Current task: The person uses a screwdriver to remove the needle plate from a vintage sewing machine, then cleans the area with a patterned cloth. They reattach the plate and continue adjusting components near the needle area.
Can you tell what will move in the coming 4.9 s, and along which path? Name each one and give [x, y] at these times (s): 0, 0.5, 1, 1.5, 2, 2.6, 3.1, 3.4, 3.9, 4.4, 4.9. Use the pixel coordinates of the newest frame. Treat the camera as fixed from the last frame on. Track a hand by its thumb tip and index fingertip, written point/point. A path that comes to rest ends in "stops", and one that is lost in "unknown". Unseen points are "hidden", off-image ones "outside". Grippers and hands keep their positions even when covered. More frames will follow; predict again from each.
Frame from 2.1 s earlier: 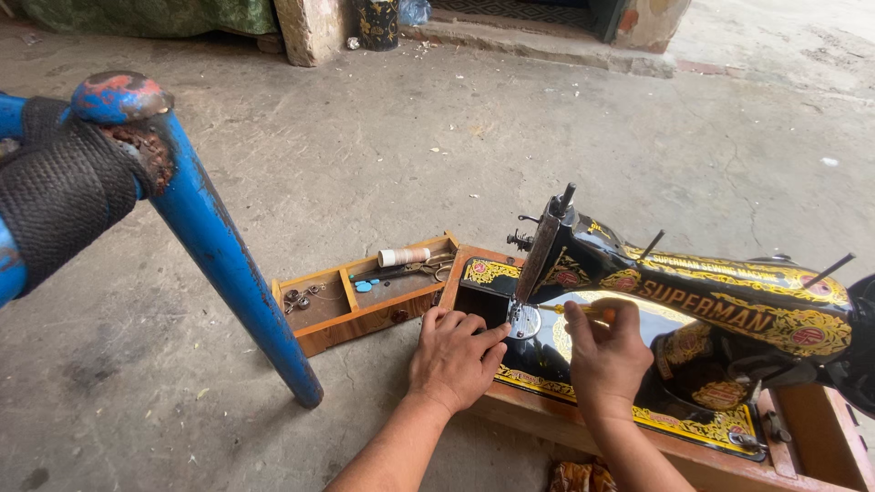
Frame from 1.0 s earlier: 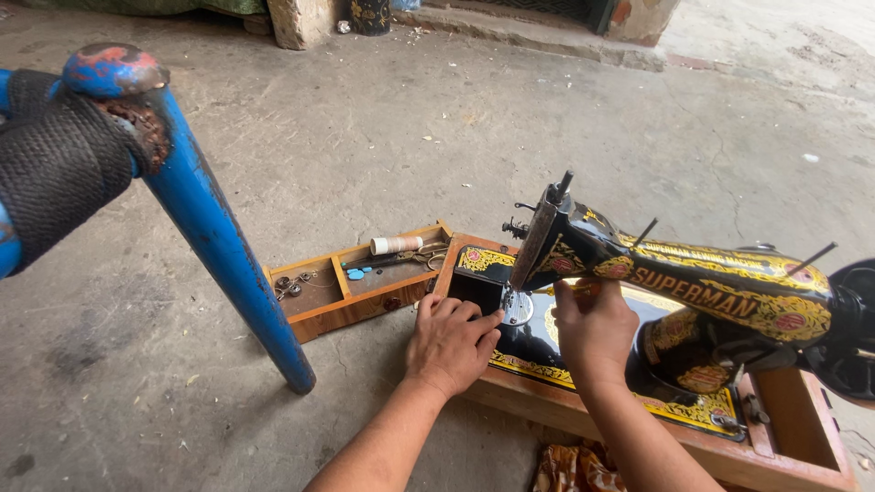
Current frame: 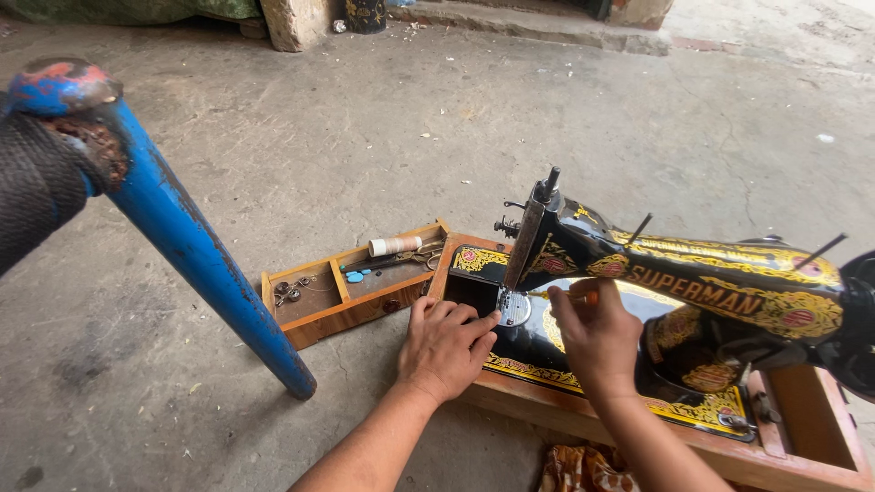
yellow screwdriver with orange cap: [566, 297] [736, 171] hidden hidden hidden [561, 241] [570, 282] [573, 288] [591, 267] [587, 265] [593, 284]
left hand: [492, 336]/[495, 320] [491, 329]/[489, 308] [484, 314]/[472, 310] [484, 314]/[474, 307] [523, 188]/[516, 199] [509, 244]/[511, 244] [509, 248]/[507, 255] [511, 266]/[514, 259] [523, 267]/[528, 253] stops
right hand: [554, 293]/[574, 294] [733, 137]/[772, 140] [571, 210]/[562, 210] [563, 218]/[550, 217] [561, 231]/[557, 237] [553, 259]/[552, 253] [562, 300]/[567, 293] [564, 297]/[561, 296] [576, 295]/[575, 287] [570, 292]/[573, 283] [590, 294]/[577, 296]

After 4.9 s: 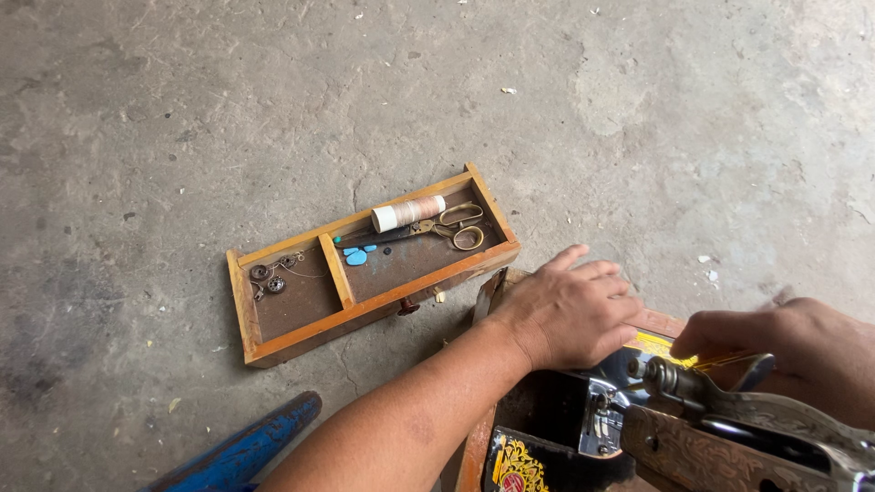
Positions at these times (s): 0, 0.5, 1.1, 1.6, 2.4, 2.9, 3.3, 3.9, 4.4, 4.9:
yellow screwdriver with orange cap: [718, 362] outside outside outside outside outside outside outside outside outside
black and gold sewing machine on wooden base: [711, 433] [711, 433] [817, 439] [810, 462] [839, 466] outside stops
left hand: [635, 338]/[632, 310] [635, 333]/[603, 307] [624, 309]/[586, 278] [559, 364]/[529, 328] outside outside outside outside outside outside
right hand: [713, 382]/[685, 363] outside outside outside outside outside outside outside outside outside

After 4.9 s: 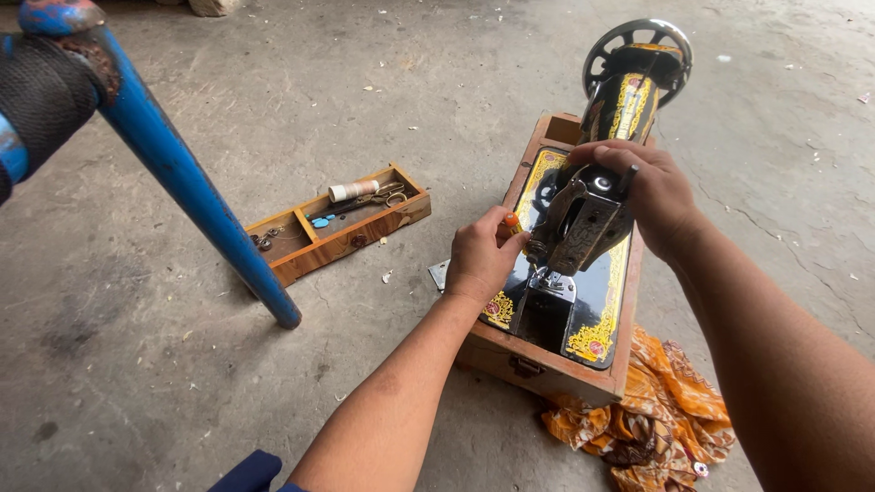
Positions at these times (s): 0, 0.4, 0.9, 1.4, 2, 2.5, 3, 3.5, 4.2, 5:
left hand: [526, 236]/[515, 223] [527, 234]/[517, 221] [534, 231]/[539, 193] [540, 227]/[537, 213] [539, 228]/[539, 227] [531, 220]/[543, 220] [537, 217]/[540, 224] [532, 218]/[531, 225] [495, 199]/[518, 201] [515, 177]/[521, 168]

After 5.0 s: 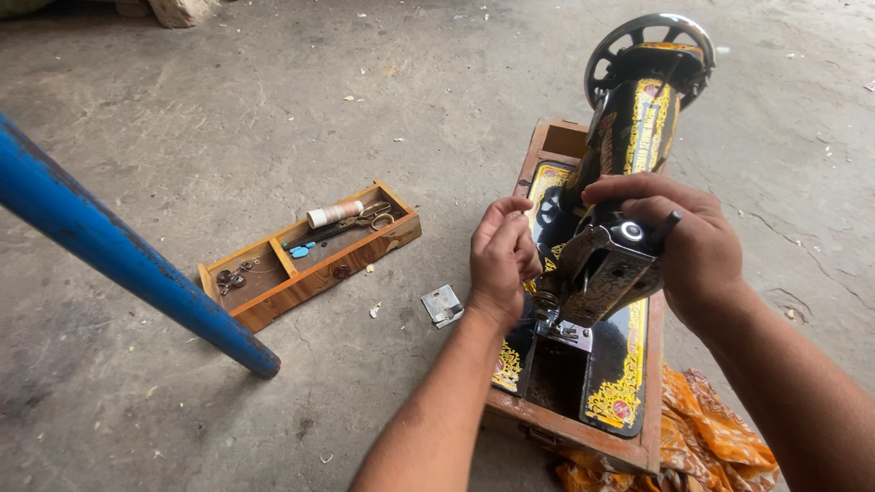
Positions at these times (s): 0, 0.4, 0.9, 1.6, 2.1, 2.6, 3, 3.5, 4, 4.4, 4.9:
yellow screwdriver with orange cap: [529, 284] hidden hidden [458, 251] [462, 303] [571, 374] [711, 195] [673, 171] [559, 162] [584, 150] [616, 72]
black and gold sewing machine on wooden base: [603, 246] [603, 246] [603, 246] [603, 246] [603, 246] [603, 246] [603, 246] [594, 255] [536, 263] [558, 238] [546, 265]
left hand: [522, 216]/[528, 204] [510, 242]/[507, 235] [504, 252]/[493, 245] [418, 195]/[421, 220] [468, 238]/[459, 232] [571, 299]/[561, 269] [611, 194]/[608, 208] [632, 218]/[625, 251] [583, 234]/[585, 252] [646, 207]/[628, 225] [648, 225]/[599, 243]
right hand: [641, 212]/[595, 196] [648, 210]/[602, 192] [653, 222]/[604, 200] [640, 235]/[595, 209] [691, 239]/[673, 215] [567, 387]/[566, 331] [683, 189]/[674, 183] [612, 171]/[648, 140] [532, 195]/[528, 155] [577, 188]/[539, 150] [586, 101]/[604, 77]

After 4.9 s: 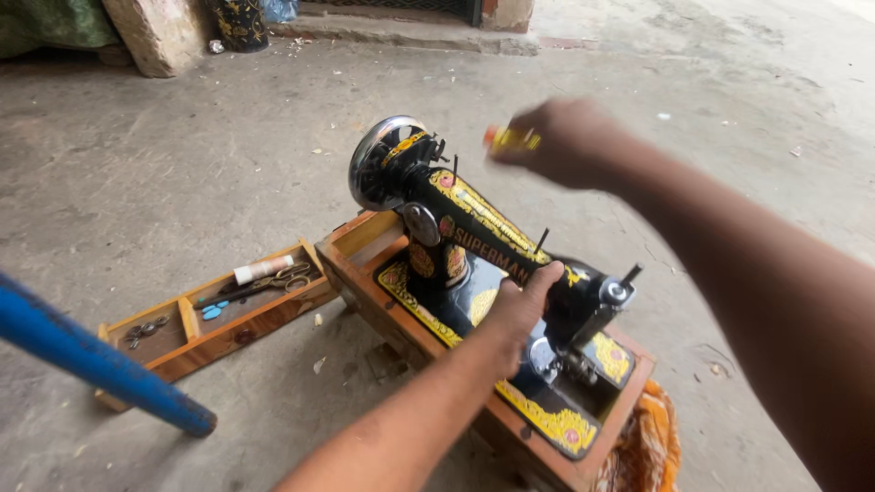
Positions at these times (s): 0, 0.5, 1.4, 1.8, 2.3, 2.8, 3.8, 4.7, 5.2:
yellow screwdriver with orange cap: [517, 139] [610, 370] [572, 375] [574, 375] hidden hidden hidden hidden hidden
black and gold sewing machine on wooden base: [485, 301] [500, 280] stops
left hand: [558, 267]/[529, 281] [545, 330]/[552, 287] [547, 410]/[545, 342] [549, 407]/[545, 344] [548, 405]/[543, 342] [545, 407]/[540, 342] [550, 407]/[545, 342] [557, 358]/[567, 351] [556, 358]/[550, 354]
right hand: [491, 164]/[512, 142] [613, 359]/[631, 344] [582, 391]/[587, 380] [584, 391]/[586, 381] [569, 366]/[585, 372] [566, 373]/[581, 374] [581, 379]/[598, 376] [558, 374]/[571, 371] [554, 366]/[562, 367]

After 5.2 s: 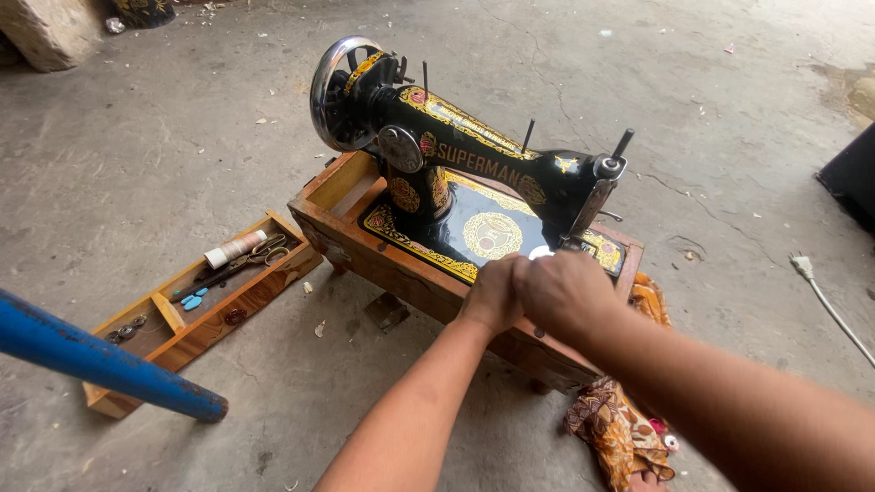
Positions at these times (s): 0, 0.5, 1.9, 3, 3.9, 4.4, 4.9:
yellow screwdriver with orange cap: hidden hidden [550, 266] [558, 285] [395, 190] [336, 178] [338, 237]
black and gold sewing machine on wooden base: [474, 213] [474, 213] [474, 213] [474, 213] [474, 213] [473, 218] [476, 240]
left hand: [535, 276]/[530, 274] [535, 271]/[531, 277] [537, 272]/[533, 269] [551, 277]/[554, 273] [418, 215]/[418, 221] [348, 194]/[339, 202] [337, 257]/[321, 229]
right hand: [537, 280]/[543, 279] [536, 283]/[555, 281] [543, 276]/[581, 287] [571, 290]/[583, 290] [599, 307]/[625, 307] [576, 316]/[623, 335] [596, 299]/[626, 309]

